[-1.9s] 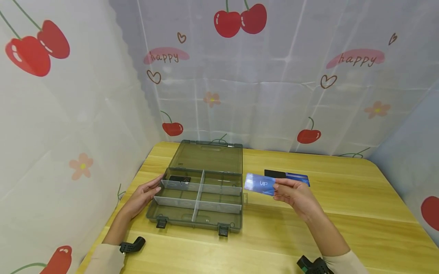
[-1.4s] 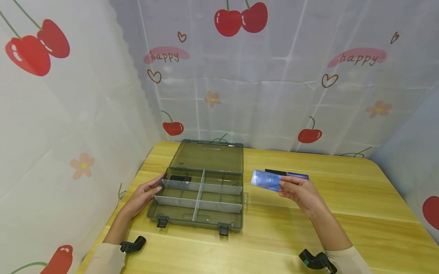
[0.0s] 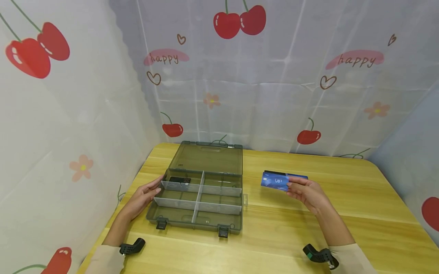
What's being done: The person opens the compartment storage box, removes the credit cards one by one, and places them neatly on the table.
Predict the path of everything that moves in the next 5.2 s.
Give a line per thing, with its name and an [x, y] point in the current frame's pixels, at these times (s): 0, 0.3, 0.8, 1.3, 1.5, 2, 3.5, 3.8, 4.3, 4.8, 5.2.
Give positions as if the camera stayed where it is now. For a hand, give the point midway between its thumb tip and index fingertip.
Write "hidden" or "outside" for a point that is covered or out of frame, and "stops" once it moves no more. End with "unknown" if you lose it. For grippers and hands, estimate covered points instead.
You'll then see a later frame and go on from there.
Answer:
right hand: [288, 182] [290, 182] [291, 185] [290, 186] [290, 186] [290, 187] [294, 185] stops

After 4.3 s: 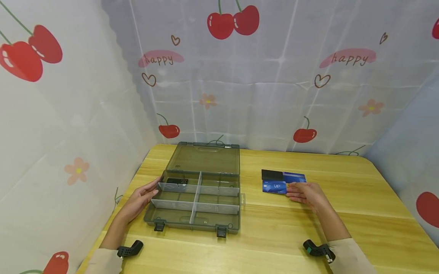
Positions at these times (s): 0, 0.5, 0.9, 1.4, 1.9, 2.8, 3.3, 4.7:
right hand: [292, 184] [293, 184] [294, 183] [295, 180] [292, 176] [285, 187] [284, 192] [283, 196]

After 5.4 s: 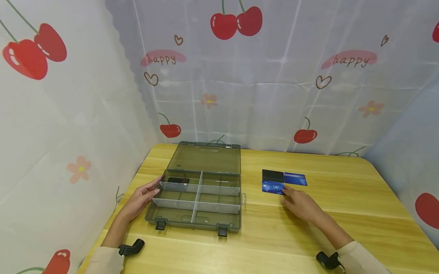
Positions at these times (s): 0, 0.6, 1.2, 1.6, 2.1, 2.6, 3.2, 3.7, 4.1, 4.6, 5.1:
right hand: [283, 195] [271, 182] [242, 176] [227, 172] [209, 170] [200, 166] [192, 167] [190, 170] [189, 171] [184, 175] [182, 175]

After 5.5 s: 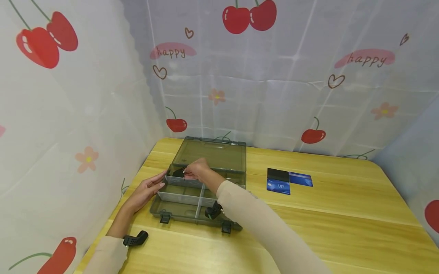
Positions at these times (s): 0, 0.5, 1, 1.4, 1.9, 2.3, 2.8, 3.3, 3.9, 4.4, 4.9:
black credit card with chip: [180, 174] [180, 172] [181, 170] [183, 169] [184, 168] [184, 168] [185, 168] [188, 173] [194, 176] [202, 176] [213, 177]
right hand: [187, 170] [188, 170] [190, 166] [193, 166] [195, 164] [195, 165] [197, 166] [201, 171] [208, 173] [217, 174] [228, 176]

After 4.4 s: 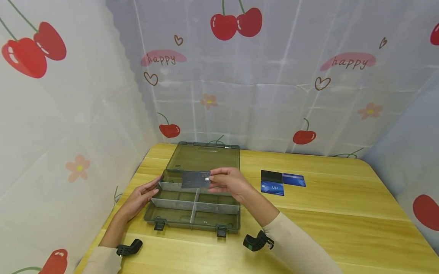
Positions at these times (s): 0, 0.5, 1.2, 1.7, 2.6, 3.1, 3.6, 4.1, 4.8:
black credit card with chip: [195, 180] [207, 181] [219, 183] [229, 185] [258, 185] [275, 181] [284, 179] [292, 179] [300, 182]
right hand: [210, 177] [221, 178] [235, 181] [244, 184] [272, 185] [290, 182] [300, 181] [308, 180] [316, 183]

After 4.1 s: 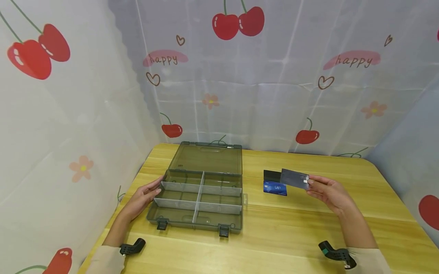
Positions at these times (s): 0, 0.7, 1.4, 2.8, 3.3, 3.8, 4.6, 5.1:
black credit card with chip: [294, 179] [303, 183] [307, 189] [303, 193] [301, 191] stops
right hand: [311, 180] [319, 183] [321, 189] [316, 192] [315, 192] [316, 191] stops

